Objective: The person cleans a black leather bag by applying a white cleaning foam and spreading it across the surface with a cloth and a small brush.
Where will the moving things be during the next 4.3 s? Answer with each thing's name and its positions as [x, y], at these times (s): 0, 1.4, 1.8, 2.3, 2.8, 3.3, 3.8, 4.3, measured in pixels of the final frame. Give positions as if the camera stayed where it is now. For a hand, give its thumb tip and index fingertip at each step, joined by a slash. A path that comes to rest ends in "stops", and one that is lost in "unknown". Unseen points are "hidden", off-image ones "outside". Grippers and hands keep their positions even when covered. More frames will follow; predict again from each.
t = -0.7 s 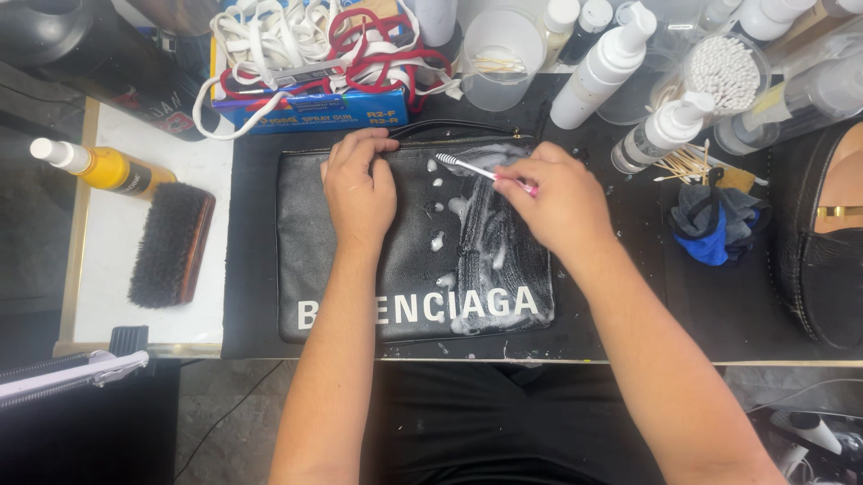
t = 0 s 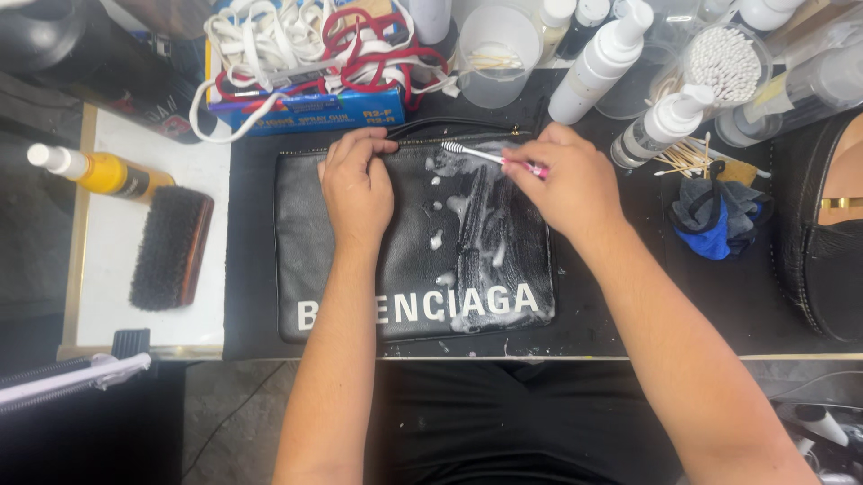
white and pink toothbrush: [494, 159] [486, 283] [504, 285] [484, 314] [510, 266] [513, 306] [581, 278] [493, 277]
right hand: [502, 171]/[504, 159] [499, 290]/[489, 275] [513, 297]/[502, 285] [509, 314]/[494, 301] [524, 276]/[515, 263] [537, 309]/[527, 295] [588, 288]/[582, 268] [498, 287]/[497, 277]

